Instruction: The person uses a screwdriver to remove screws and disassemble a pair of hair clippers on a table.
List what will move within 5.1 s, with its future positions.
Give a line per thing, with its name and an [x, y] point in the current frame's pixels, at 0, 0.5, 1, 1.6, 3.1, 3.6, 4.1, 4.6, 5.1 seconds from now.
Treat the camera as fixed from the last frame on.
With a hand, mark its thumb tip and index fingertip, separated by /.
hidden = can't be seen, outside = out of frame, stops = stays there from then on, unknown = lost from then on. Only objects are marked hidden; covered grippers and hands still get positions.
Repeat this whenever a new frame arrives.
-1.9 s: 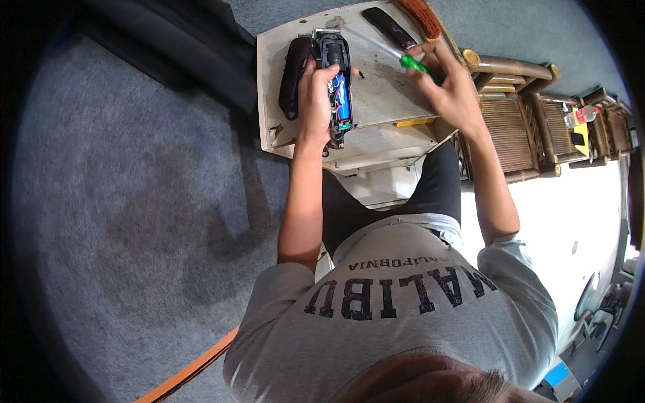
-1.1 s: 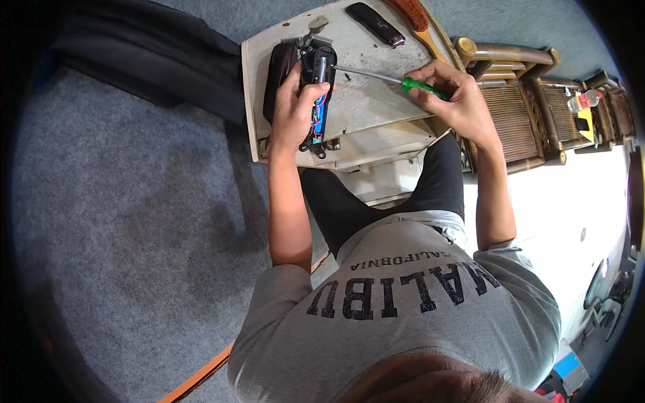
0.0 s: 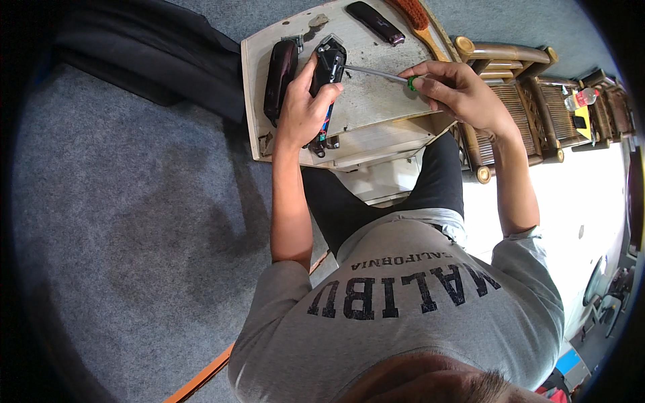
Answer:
green-handled screwdriver: [409, 82] [406, 80] [403, 76] [403, 71] [404, 76] [403, 73] [404, 75] [404, 78] [398, 75]
left hand: [338, 85]/[334, 58] [333, 85]/[333, 63] [330, 82]/[332, 65] [327, 80]/[329, 65] [334, 84]/[330, 64] [331, 81]/[328, 62] [331, 82]/[329, 62] [328, 81]/[330, 64] [329, 70]/[323, 52]
right hand: [416, 86]/[404, 81] [414, 85]/[411, 62] [414, 79]/[413, 48] [421, 82]/[418, 49] [416, 89]/[427, 77] [418, 86]/[432, 74] [418, 88]/[430, 74] [411, 91]/[423, 81] [404, 85]/[414, 79]

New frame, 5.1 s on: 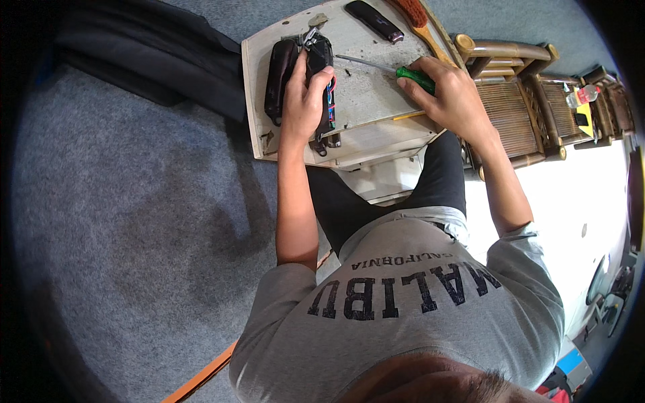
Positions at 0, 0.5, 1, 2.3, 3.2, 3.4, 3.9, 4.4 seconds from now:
left hand: [329, 68]/[323, 50] [328, 69]/[325, 51] [321, 73]/[328, 57] [329, 78]/[317, 49] [326, 75]/[306, 34] stops
right hand: [404, 82]/[414, 76] [403, 80]/[415, 72] [410, 88]/[415, 74] [407, 90]/[411, 80] [408, 77]/[403, 59] [407, 76]/[400, 48] [409, 79]/[403, 43] [407, 78]/[402, 41]

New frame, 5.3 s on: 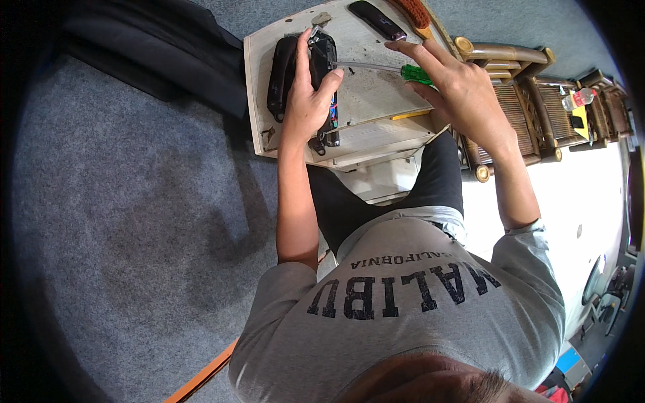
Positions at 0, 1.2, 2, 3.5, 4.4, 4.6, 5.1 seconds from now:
green-handled screwdriver: [403, 72] [406, 73] [402, 80] [361, 53] [360, 53] [360, 53] [364, 49]
right hand: [415, 85]/[396, 44] [408, 82]/[397, 40] [397, 91]/[394, 73] [344, 63]/[349, 61] [347, 66]/[352, 59] [347, 65]/[354, 59] [349, 58]/[356, 57]

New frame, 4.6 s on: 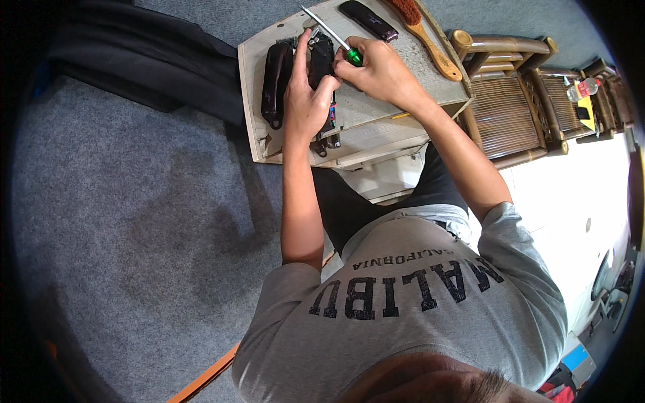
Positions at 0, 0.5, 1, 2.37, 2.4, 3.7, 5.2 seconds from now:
green-handled screwdriver: [352, 54] [355, 50] [359, 42] [348, 54] [347, 53] [344, 54] [352, 48]
left hand: [332, 83]/[311, 38] [324, 77]/[305, 36] [320, 76]/[299, 40] [321, 82]/[304, 40] [322, 82]/[304, 40] [319, 79]/[299, 38] [305, 84]/[301, 46]
right hand: [339, 67]/[346, 61] [340, 60]/[349, 58] [347, 53]/[351, 47] [334, 75]/[334, 40] [334, 74]/[333, 39] [333, 74]/[333, 42] [344, 56]/[345, 39]

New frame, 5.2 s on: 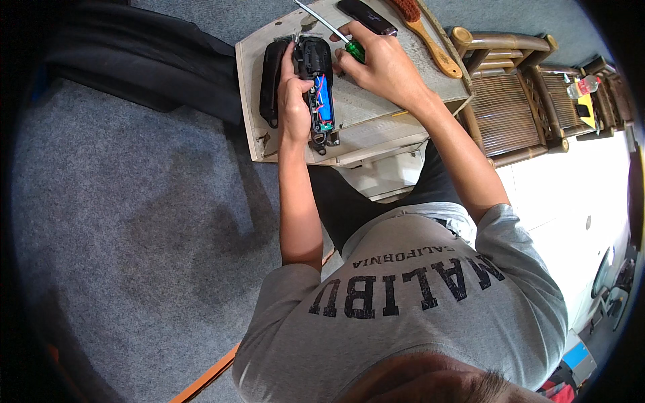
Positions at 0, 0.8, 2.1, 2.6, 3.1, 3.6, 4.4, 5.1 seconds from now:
green-handled screwdriver: [351, 45] [348, 52] [345, 55] [346, 54] [350, 51] [353, 50] [390, 18] [361, 34]
small black plastic motor cover: [314, 58] [319, 60] [320, 59] [322, 59] [327, 61] [329, 59] [358, 26] [343, 38]
left hand: [304, 82]/[299, 44] [317, 81]/[306, 38] [305, 73]/[299, 41] [308, 72]/[300, 41] [312, 74]/[310, 43] [314, 73]/[312, 42] [309, 71]/[305, 43] [303, 68]/[298, 43]
right hand: [343, 54]/[344, 37] [335, 62]/[339, 45] [338, 69]/[329, 41] [339, 67]/[335, 44] [343, 62]/[338, 41] [330, 61]/[346, 45] [361, 13]/[380, 12] [342, 42]/[359, 27]

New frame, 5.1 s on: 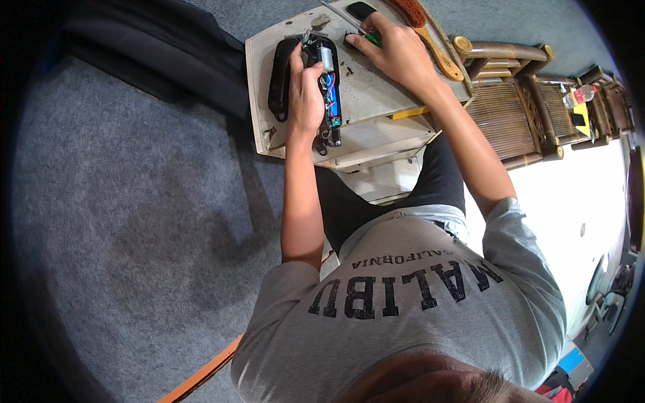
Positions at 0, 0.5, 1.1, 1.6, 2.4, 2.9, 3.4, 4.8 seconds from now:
green-handled screwdriver: [369, 36] [379, 57] [381, 55] [381, 55] [380, 42] [383, 45] [401, 63] [416, 75]
open black hair clipper with blue battery: [328, 88] [327, 87] [321, 87] [314, 88] [312, 96] [313, 98] [315, 104] [321, 113]
left hand: [312, 65]/[308, 42] [329, 67]/[310, 43] [317, 68]/[313, 53] [306, 56]/[312, 58] [282, 58]/[313, 61] [307, 61]/[313, 59] [304, 63]/[333, 59] [333, 65]/[350, 73]
right hand: [351, 43]/[367, 30] [367, 61]/[364, 51] [375, 64]/[366, 49] [373, 64]/[365, 51] [374, 47]/[369, 36] [378, 57]/[377, 39] [399, 68]/[385, 56] [414, 72]/[401, 72]

